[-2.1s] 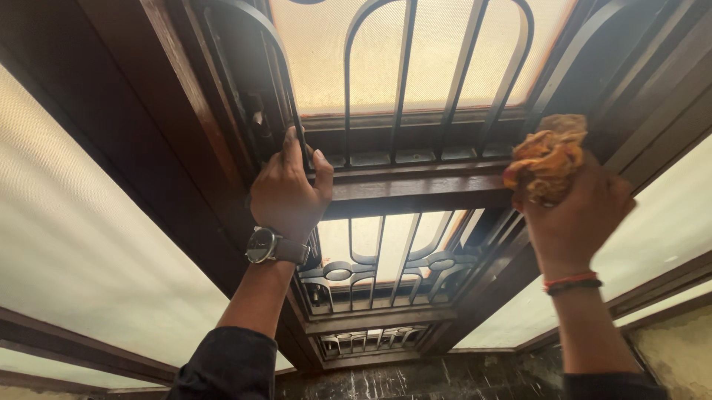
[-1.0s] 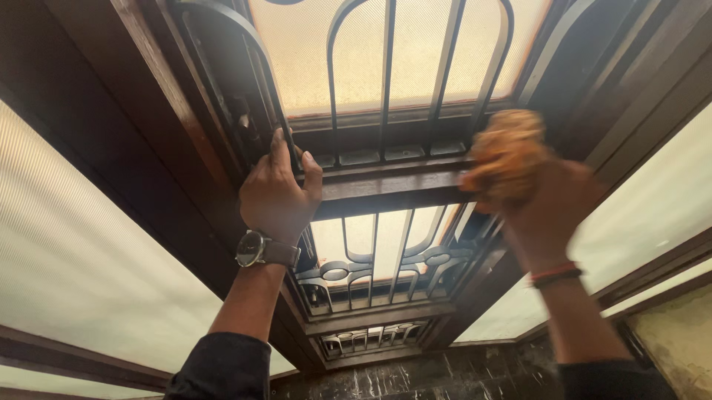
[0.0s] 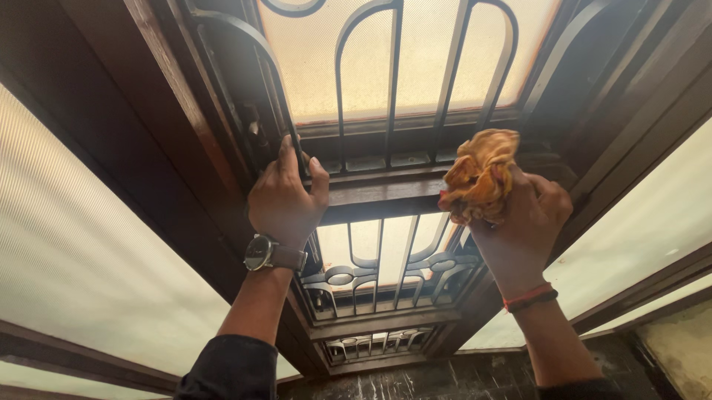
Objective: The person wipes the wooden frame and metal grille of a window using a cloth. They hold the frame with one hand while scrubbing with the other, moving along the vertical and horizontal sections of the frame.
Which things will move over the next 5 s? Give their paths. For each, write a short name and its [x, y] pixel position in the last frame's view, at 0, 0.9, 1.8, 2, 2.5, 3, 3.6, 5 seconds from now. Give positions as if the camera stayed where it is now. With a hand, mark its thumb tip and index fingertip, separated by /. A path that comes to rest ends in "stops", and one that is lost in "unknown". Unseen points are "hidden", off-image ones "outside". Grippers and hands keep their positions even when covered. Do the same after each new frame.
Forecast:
orange cloth: [481, 176] [529, 156] [526, 166] [591, 104] [546, 123] [553, 113] [510, 126] [514, 114]
right hand: [468, 211]/[506, 172] [514, 169]/[541, 120] [516, 185]/[527, 155] [556, 134]/[599, 94] [535, 142]/[544, 113] [545, 131]/[561, 110] [494, 149]/[516, 121] [514, 118]/[534, 101]

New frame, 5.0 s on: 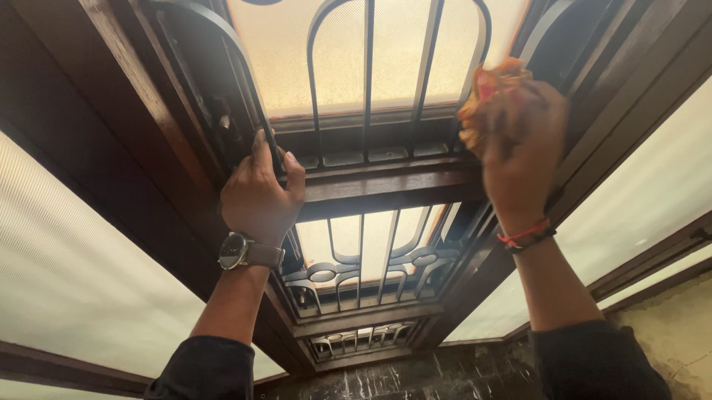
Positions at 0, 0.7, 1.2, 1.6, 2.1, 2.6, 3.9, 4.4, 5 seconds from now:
orange cloth: [493, 103] [468, 113] [476, 108] [548, 91] [441, 117] [453, 113] [444, 127] [430, 147] [455, 124]
right hand: [493, 108]/[512, 90] [473, 137]/[483, 106] [476, 137]/[490, 118] [517, 115]/[529, 101] [422, 145]/[450, 118] [429, 135]/[448, 123] [422, 155]/[447, 151] [423, 179]/[441, 126] [449, 144]/[471, 116]

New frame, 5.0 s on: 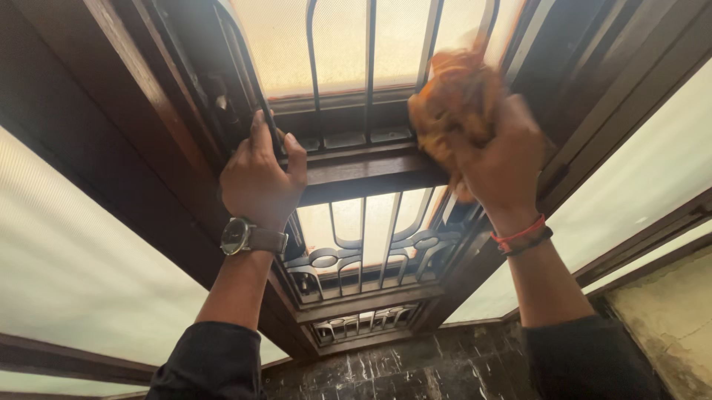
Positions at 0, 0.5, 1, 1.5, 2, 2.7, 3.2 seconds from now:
orange cloth: [456, 107] [448, 116] [384, 118] [440, 116] [388, 106] [389, 138] [332, 123]
right hand: [449, 127]/[473, 98] [443, 138]/[459, 98] [383, 158]/[396, 125] [414, 149]/[462, 115] [381, 140]/[408, 99] [370, 169]/[401, 145] [336, 154]/[344, 131]

